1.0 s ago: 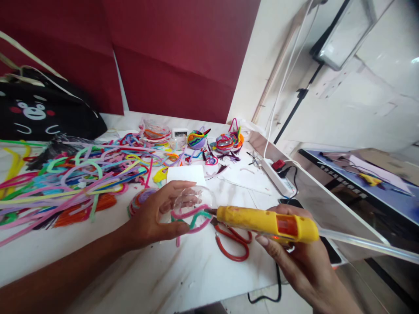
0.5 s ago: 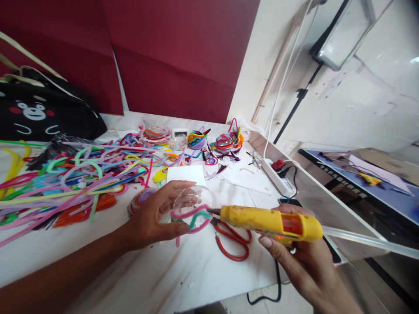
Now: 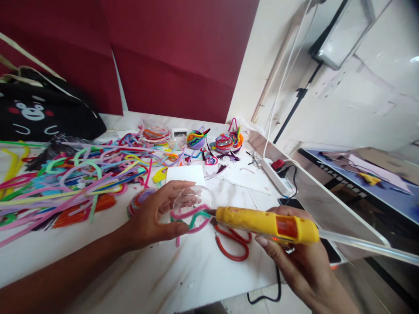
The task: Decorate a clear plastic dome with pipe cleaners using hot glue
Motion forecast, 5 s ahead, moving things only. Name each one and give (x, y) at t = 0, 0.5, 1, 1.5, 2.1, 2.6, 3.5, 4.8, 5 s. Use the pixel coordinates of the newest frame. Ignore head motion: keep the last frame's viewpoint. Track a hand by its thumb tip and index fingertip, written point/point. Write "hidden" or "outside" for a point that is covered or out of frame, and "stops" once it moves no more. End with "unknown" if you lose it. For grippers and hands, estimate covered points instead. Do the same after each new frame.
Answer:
clear plastic dome with pink and green pipe cleaners: (194, 209) (194, 209) (194, 209) (193, 209) (193, 209) (194, 210) (188, 199) (192, 204) (193, 204)
yellow hot glue gun: (272, 225) (276, 228) (273, 227) (276, 230) (279, 228) (274, 216) (236, 193) (227, 192) (227, 192)
left hand: (189, 229)/(193, 187) (189, 230)/(193, 188) (189, 230)/(193, 188) (189, 230)/(193, 188) (188, 232)/(192, 189) (188, 231)/(192, 189) (189, 217)/(185, 181) (190, 224)/(188, 186) (191, 224)/(189, 186)
right hand: (263, 243)/(262, 227) (267, 244)/(268, 226) (265, 246)/(265, 228) (267, 247)/(269, 224) (266, 245)/(270, 222) (265, 239)/(266, 224) (231, 199)/(237, 198) (206, 212)/(212, 197) (207, 211)/(214, 197)

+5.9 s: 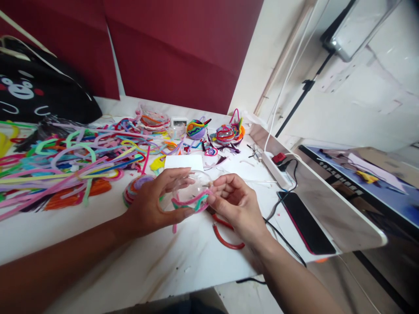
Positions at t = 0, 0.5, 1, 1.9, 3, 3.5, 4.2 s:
left hand: (190, 213)/(191, 173) (191, 211)/(192, 174) (192, 208)/(192, 173) (187, 202)/(187, 169) stops
right hand: (205, 198)/(216, 186) (207, 197)/(219, 184) (208, 194)/(219, 182) (212, 191)/(222, 180) stops

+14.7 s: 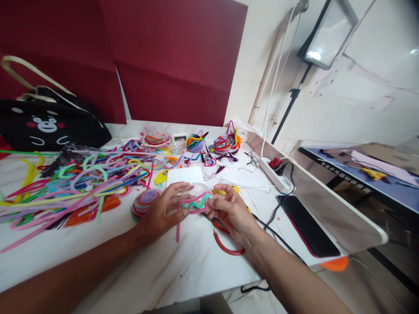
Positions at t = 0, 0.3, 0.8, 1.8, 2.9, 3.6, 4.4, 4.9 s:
clear plastic dome with pink and green pipe cleaners: (196, 199) (196, 199) (194, 201) (193, 203) (190, 200) (192, 202) (187, 206) (184, 207)
right hand: (207, 202)/(217, 188) (206, 203)/(216, 188) (205, 204)/(215, 189) (206, 199)/(211, 188) (199, 199)/(202, 207) (199, 201)/(203, 208) (194, 208)/(197, 212) (190, 212)/(192, 215)

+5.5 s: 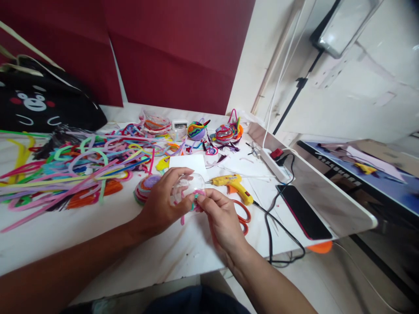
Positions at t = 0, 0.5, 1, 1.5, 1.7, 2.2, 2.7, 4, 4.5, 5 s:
right hand: (198, 197)/(197, 200) (198, 198)/(197, 199) (198, 199)/(197, 200) (198, 199)/(197, 199) (198, 199)/(198, 199) (197, 199)/(197, 199) (197, 197)/(196, 198) (198, 192)/(199, 199) (197, 194)/(196, 193) (196, 200)/(197, 191)

